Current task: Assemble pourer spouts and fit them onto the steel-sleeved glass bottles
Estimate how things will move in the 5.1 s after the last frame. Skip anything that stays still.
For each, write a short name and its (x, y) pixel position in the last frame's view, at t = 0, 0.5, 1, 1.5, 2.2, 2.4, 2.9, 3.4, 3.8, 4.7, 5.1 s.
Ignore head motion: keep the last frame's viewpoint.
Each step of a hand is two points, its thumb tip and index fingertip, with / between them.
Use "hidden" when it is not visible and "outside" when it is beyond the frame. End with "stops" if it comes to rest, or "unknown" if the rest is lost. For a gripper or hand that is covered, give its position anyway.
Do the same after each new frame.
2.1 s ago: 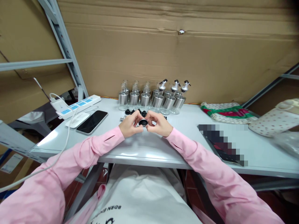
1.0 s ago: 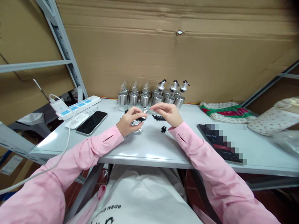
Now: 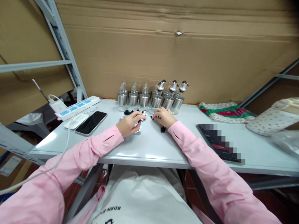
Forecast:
silver pourer spout with black stopper: (140, 121) (138, 125) (139, 124) (139, 126) (138, 123) (138, 122) (139, 122) (139, 124) (139, 125) (141, 127) (141, 128)
thin black spout lever: (153, 118) (145, 125) (147, 123) (146, 125) (148, 140) (148, 140) (147, 127) (146, 126) stops
left hand: (139, 123)/(146, 120) (144, 129)/(142, 124) (144, 127)/(141, 127) (142, 126)/(141, 128) (140, 123)/(141, 124) (141, 123)/(142, 122) (141, 124)/(143, 121) (141, 127)/(143, 124) (140, 126)/(143, 125) (145, 134)/(143, 122) (144, 132)/(142, 125)
right hand: (154, 117)/(153, 119) (151, 124)/(149, 124) (152, 121)/(150, 121) (149, 123)/(148, 123) (152, 142)/(148, 138) (153, 144)/(149, 139) (149, 127)/(147, 125) (148, 123)/(147, 120) (147, 122)/(148, 120) (146, 129)/(143, 122) (147, 131)/(146, 126)

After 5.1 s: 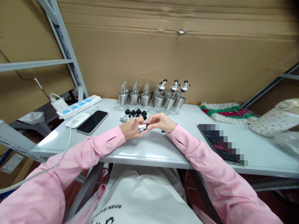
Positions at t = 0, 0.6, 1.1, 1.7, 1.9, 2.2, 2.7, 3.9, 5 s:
silver pourer spout with black stopper: (142, 128) (142, 126) (142, 122) (141, 119) (140, 116) (140, 117) (141, 117) (141, 114) (152, 81)
thin black spout lever: (146, 126) (147, 125) (148, 124) (146, 123) (144, 120) (144, 120) (144, 120) (145, 110) hidden
left hand: (145, 132)/(143, 125) (143, 129)/(143, 127) (146, 128)/(144, 118) (143, 122)/(143, 115) (142, 120)/(142, 113) (142, 121)/(143, 113) (143, 122)/(143, 113) (141, 118)/(137, 120) (138, 116)/(139, 113)
right hand: (148, 130)/(147, 125) (149, 131)/(146, 123) (149, 130)/(152, 123) (146, 129)/(146, 120) (144, 124)/(143, 120) (145, 123)/(144, 121) (145, 122)/(145, 123) (143, 112)/(144, 109) (151, 83)/(152, 82)

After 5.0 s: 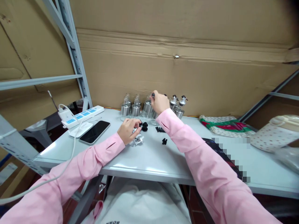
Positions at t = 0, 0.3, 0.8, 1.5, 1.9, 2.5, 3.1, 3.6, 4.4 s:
silver pourer spout with black stopper: (153, 96) (169, 110) (171, 131) (161, 119) (160, 121) (160, 124) (162, 120) (159, 124) (151, 94)
thin black spout lever: hidden hidden hidden hidden hidden (164, 115) (163, 115) (159, 118) (150, 91)
steel-sleeved glass bottle: (148, 108) (155, 124) (154, 141) (154, 145) (154, 145) (154, 145) (154, 145) (153, 146) (154, 114)
left hand: (140, 128)/(141, 124) (143, 134)/(143, 124) (155, 153)/(150, 124) (154, 151)/(160, 139) (155, 152)/(160, 140) (155, 152)/(161, 141) (154, 153)/(159, 141) (154, 153)/(160, 141) (152, 149)/(157, 142)
right hand: (152, 98)/(153, 96) (163, 110)/(162, 109) (161, 131)/(161, 130) (162, 106)/(156, 116) (159, 109)/(154, 118) (157, 116)/(155, 123) (157, 121)/(160, 114) (154, 132)/(162, 116) (148, 100)/(150, 88)

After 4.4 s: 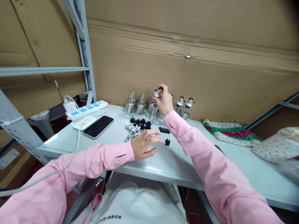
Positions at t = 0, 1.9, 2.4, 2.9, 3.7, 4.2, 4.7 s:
steel-sleeved glass bottle: (159, 114) (151, 110) stops
silver pourer spout body: hidden hidden hidden hidden (144, 139) (161, 126) (156, 126)

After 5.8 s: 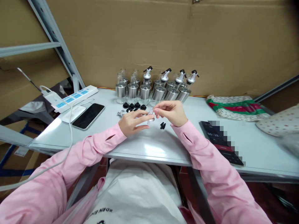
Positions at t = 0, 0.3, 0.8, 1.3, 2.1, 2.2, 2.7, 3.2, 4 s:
silver pourer spout body: (151, 116) (150, 118) (148, 121) (149, 122) (149, 120) (149, 120) (150, 120) (150, 118) (150, 116)
small black spout cap: hidden hidden (163, 123) (162, 122) (156, 116) (156, 116) (155, 117) (154, 115) (155, 113)
left hand: (149, 127)/(153, 117) (149, 126)/(152, 119) (146, 131)/(150, 125) (147, 133)/(151, 125) (146, 132)/(151, 125) (146, 131)/(151, 125) (146, 131)/(152, 125) (146, 130)/(153, 123) (142, 124)/(145, 112)
right hand: (152, 111)/(153, 112) (156, 113)/(158, 114) (164, 122)/(164, 123) (163, 121)/(162, 122) (159, 117)/(158, 116) (158, 117)/(157, 116) (156, 118)/(157, 118) (156, 115)/(146, 116) (157, 114)/(152, 113)

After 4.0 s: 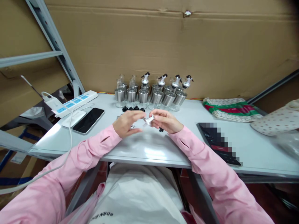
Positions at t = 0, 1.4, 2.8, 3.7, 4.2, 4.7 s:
silver pourer spout body: (149, 119) (159, 108) (148, 120) (148, 118) (147, 121) (142, 117)
black ribbed stopper: hidden (135, 115) (143, 120) (144, 120) (145, 126) (142, 122)
left hand: (141, 127)/(144, 115) (134, 111)/(133, 113) (138, 123)/(138, 124) (140, 122)/(144, 115) (140, 129)/(145, 120) (139, 127)/(141, 119)
right hand: (155, 117)/(151, 116) (161, 109)/(159, 105) (150, 124)/(151, 120) (151, 116)/(147, 116) (149, 118)/(144, 116) (147, 122)/(146, 117)

